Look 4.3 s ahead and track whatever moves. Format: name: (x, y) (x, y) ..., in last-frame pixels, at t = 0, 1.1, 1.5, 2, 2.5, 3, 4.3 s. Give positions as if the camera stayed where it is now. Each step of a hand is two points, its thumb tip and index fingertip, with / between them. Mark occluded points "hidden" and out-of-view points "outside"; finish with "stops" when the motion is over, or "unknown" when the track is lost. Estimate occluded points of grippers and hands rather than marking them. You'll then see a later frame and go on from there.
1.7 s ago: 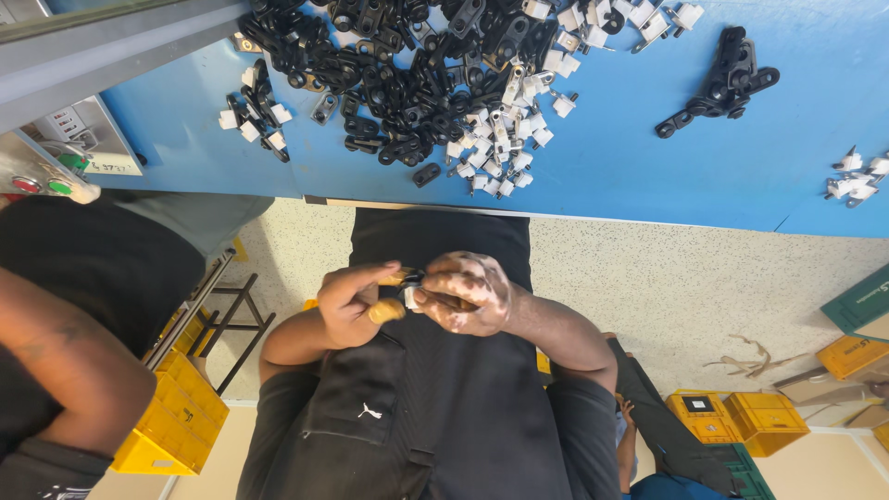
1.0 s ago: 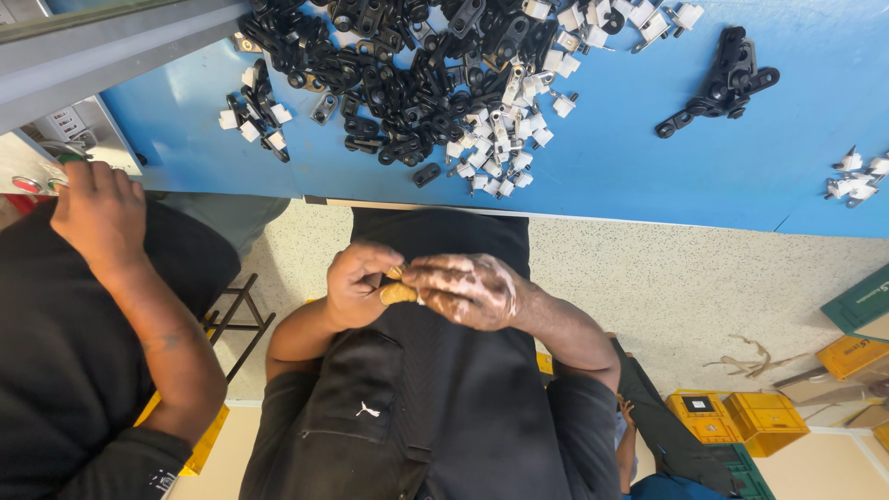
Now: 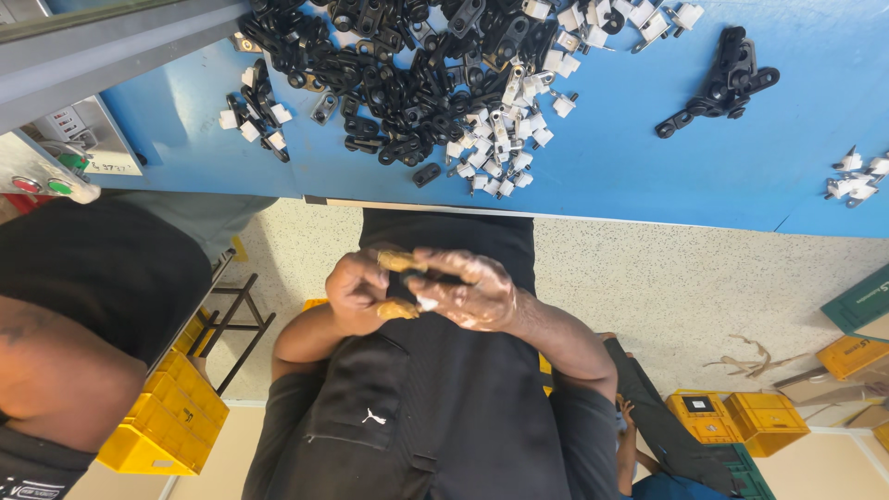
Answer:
black link with white clip: (420, 294) (397, 290) (257, 149) (231, 143) (231, 143) hidden hidden
black plastic link: (361, 144) (361, 144) (361, 144) (347, 144) (380, 234) (408, 283) (422, 280)
white clip with metal tab: (478, 182) (478, 182) (475, 180) (473, 178) (453, 254) hidden (438, 285)
left hand: (403, 312)/(381, 284) (382, 293)/(374, 270) (254, 162)/(243, 155) (342, 161)/(328, 142) (365, 235)/(377, 214) (401, 281)/(420, 264) (415, 287)/(398, 267)
right hand: (417, 292)/(441, 289) (392, 295)/(419, 282) (453, 204)/(457, 187) (469, 191)/(464, 174) (458, 278)/(446, 267) (417, 291)/(427, 289) (435, 290)/(447, 277)

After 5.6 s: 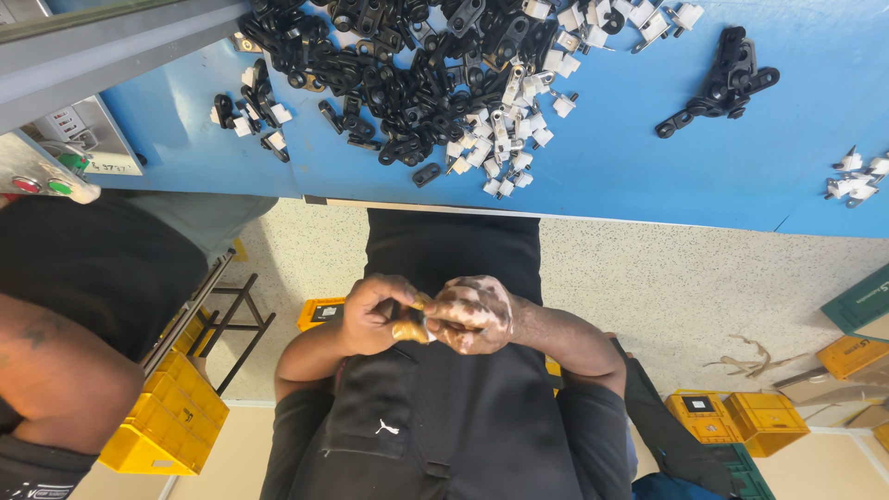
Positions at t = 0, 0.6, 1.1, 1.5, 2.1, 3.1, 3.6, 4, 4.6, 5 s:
black plastic link: (424, 317) (380, 299) (382, 267) (202, 102) (202, 102) hidden hidden hidden hidden hidden
white clip with metal tab: (429, 332) (406, 303) (389, 282) (211, 100) hidden hidden hidden hidden hidden hidden
black plastic link: (426, 175) (426, 175) (426, 175) (426, 175) (401, 206) (412, 300) (419, 282) (425, 303) (426, 296) (420, 304)
white clip with metal tab: (460, 165) (460, 165) (460, 165) (460, 165) (471, 270) (422, 290) (424, 298) (442, 307) (451, 309) (433, 324)
left hand: (412, 338)/(403, 307) (377, 309)/(358, 304) (376, 279)/(370, 254) (262, 167)/(242, 154) (389, 222)/(385, 206) (413, 300)/(417, 277) (412, 298)/(405, 273) (411, 312)/(405, 282) (407, 316)/(390, 301) (412, 320)/(398, 305)
right hand: (433, 319)/(445, 318) (395, 305)/(412, 305) (387, 277)/(394, 255) (484, 210)/(477, 187) (485, 252)/(467, 258) (439, 309)/(436, 306) (421, 294)/(449, 303) (425, 325)/(437, 299) (423, 304)/(434, 295) (428, 316)/(446, 315)

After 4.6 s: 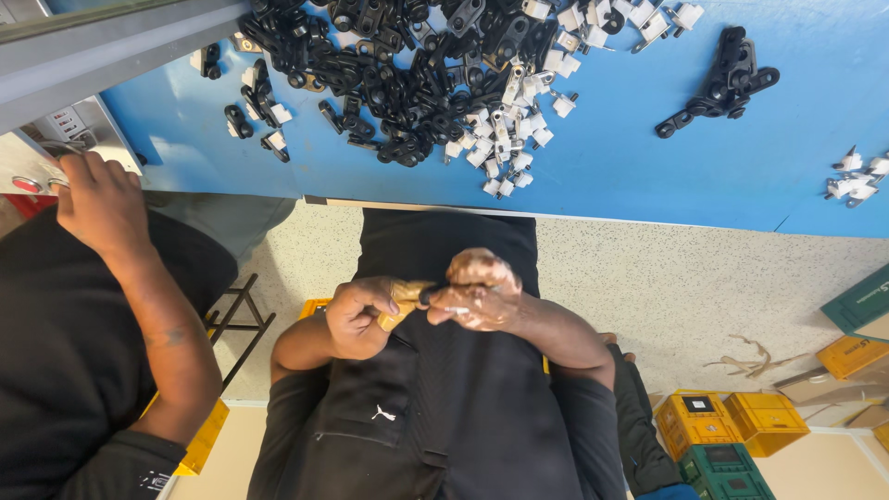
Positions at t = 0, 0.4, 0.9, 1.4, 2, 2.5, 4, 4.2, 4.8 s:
black plastic link: (428, 296) (423, 304) (428, 324) (250, 152) (192, 99) (192, 99) hidden hidden hidden
white clip with metal tab: (453, 310) (435, 324) (435, 336) (263, 160) (181, 100) (181, 100) hidden hidden hidden
black plastic link: hidden hidden hidden hidden (397, 142) (395, 137) (413, 302) (421, 295) (424, 281)
white clip with metal tab: (492, 186) (492, 186) (492, 186) (476, 229) (458, 279) (465, 242) (427, 286) (430, 287) (436, 289)
left hand: (409, 316)/(392, 301) (414, 320)/(400, 305) (414, 338)/(407, 310) (254, 166)/(246, 158) (401, 161)/(393, 148) (402, 159)/(403, 129) (418, 298)/(429, 276) (421, 315)/(420, 286) (421, 298)/(411, 267)
right hand: (425, 304)/(436, 295) (430, 316)/(448, 315) (429, 332)/(445, 327) (487, 202)/(476, 180) (462, 302)/(451, 274) (465, 251)/(468, 232) (450, 317)/(430, 305) (438, 304)/(435, 298) (437, 284)/(432, 264)

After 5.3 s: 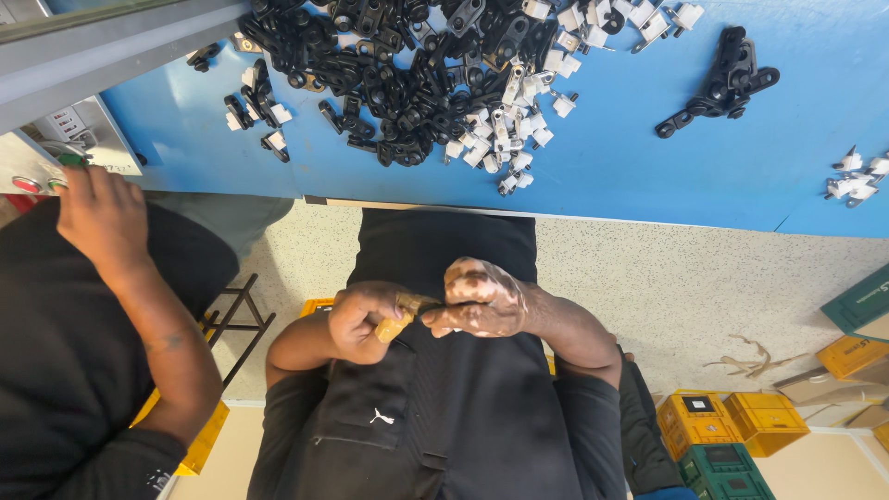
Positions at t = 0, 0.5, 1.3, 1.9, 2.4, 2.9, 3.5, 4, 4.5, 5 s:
black plastic link: (429, 306) (433, 307) (445, 294) (430, 292) (274, 161) (227, 74) (227, 74) (227, 74) (227, 74) hidden
white clip with metal tab: hidden hidden (452, 322) (437, 307) (287, 166) (224, 74) (224, 74) (224, 74) (224, 74) hidden
black plastic link: (360, 128) (360, 128) (360, 128) (360, 128) (360, 128) (388, 188) (420, 255) (419, 290) (425, 271) (433, 293)
white clip with metal tab: (507, 183) (507, 183) (507, 183) (507, 183) (487, 201) (467, 218) (465, 253) (450, 269) (433, 287) (447, 307)
left hand: (420, 320)/(404, 307) (424, 329)/(414, 293) (444, 314)/(423, 283) (419, 299)/(406, 282) (278, 159)/(262, 151) (357, 137)/(342, 126) (406, 252)/(422, 236) (417, 283)/(428, 264) (419, 283)/(415, 258) (421, 315)/(415, 286)
right hand: (434, 328)/(463, 318) (448, 329)/(451, 320) (458, 312)/(464, 305) (438, 296)/(463, 296) (491, 201)/(484, 182) (472, 254)/(471, 239) (464, 263)/(465, 248) (441, 293)/(436, 285) (427, 279)/(436, 276) (433, 320)/(450, 300)

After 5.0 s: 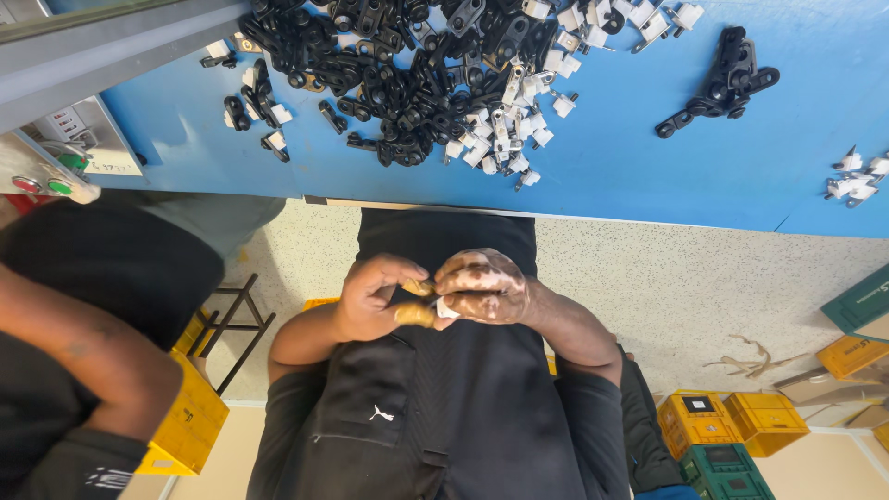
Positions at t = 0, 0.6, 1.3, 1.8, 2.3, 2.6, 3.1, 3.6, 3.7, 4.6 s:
black plastic link: (432, 294) (437, 296) (423, 295) (400, 275) (205, 102) stops
white clip with metal tab: (446, 308) (438, 309) (428, 311) (410, 288) (216, 107) stops
black plastic link: (332, 117) (332, 117) (332, 117) (332, 117) (332, 117) (323, 142) (416, 230) (420, 307) (423, 304) (430, 308)
white clip with metal tab: (529, 178) (529, 178) (529, 178) (529, 178) (524, 178) (507, 201) (469, 256) (428, 295) (431, 298) (444, 315)
left hand: (420, 316)/(415, 288) (419, 331)/(401, 309) (404, 307)/(393, 293) (392, 292)/(381, 264) (307, 141)/(292, 122) (334, 146)/(312, 139) (402, 231)/(416, 215) (420, 306)/(430, 284) (424, 316)/(424, 288) (426, 330)/(415, 292)
right hand: (433, 321)/(449, 301) (436, 312)/(441, 306) (427, 298)/(443, 301) (403, 299)/(409, 286) (506, 178)/(532, 165) (511, 238)/(505, 230) (468, 269)/(471, 251) (440, 310)/(444, 309) (441, 310)/(443, 305) (434, 339)/(454, 304)

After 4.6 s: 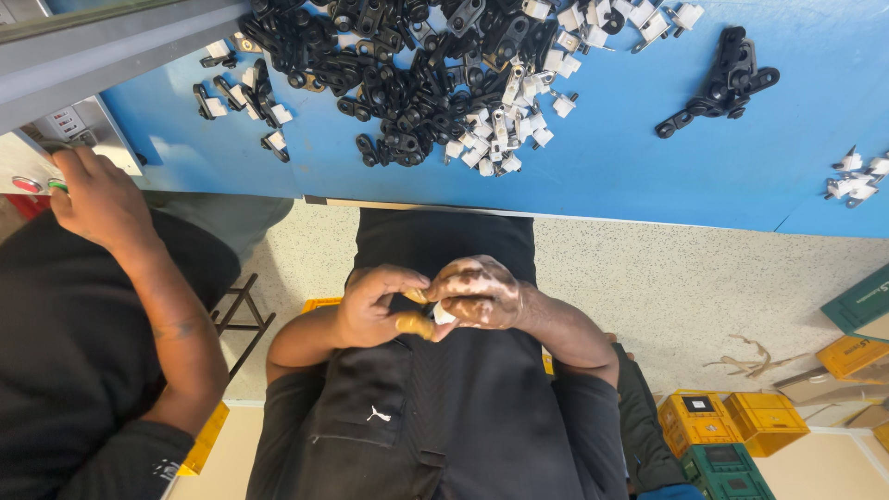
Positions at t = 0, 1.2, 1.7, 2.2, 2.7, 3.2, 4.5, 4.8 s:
black plastic link: (429, 307) hidden hidden (342, 285) (229, 136) stops
white clip with metal tab: (443, 314) (424, 321) (393, 321) (353, 302) (239, 133) (225, 145) stops
black plastic link: (365, 149) (365, 149) (365, 149) (365, 149) (365, 149) (363, 161) (426, 301) (435, 301)
white clip with metal tab: (510, 164) (510, 164) (510, 164) (510, 164) (510, 164) (510, 156) (439, 291) (445, 309)
left hand: (426, 329)/(415, 291) (403, 313)/(390, 292) (362, 319)/(348, 294) (333, 293)/(324, 260) (276, 156)/(258, 141) (359, 166)/(353, 156) (426, 296)/(438, 277) (434, 307)/(433, 299)
right hand: (433, 338)/(453, 303) (415, 317)/(453, 312) (375, 321)/(406, 309) (341, 316)/(346, 285) (488, 184)/(515, 159) (520, 164)/(518, 161) (455, 300)/(454, 296) (446, 301)/(454, 296)

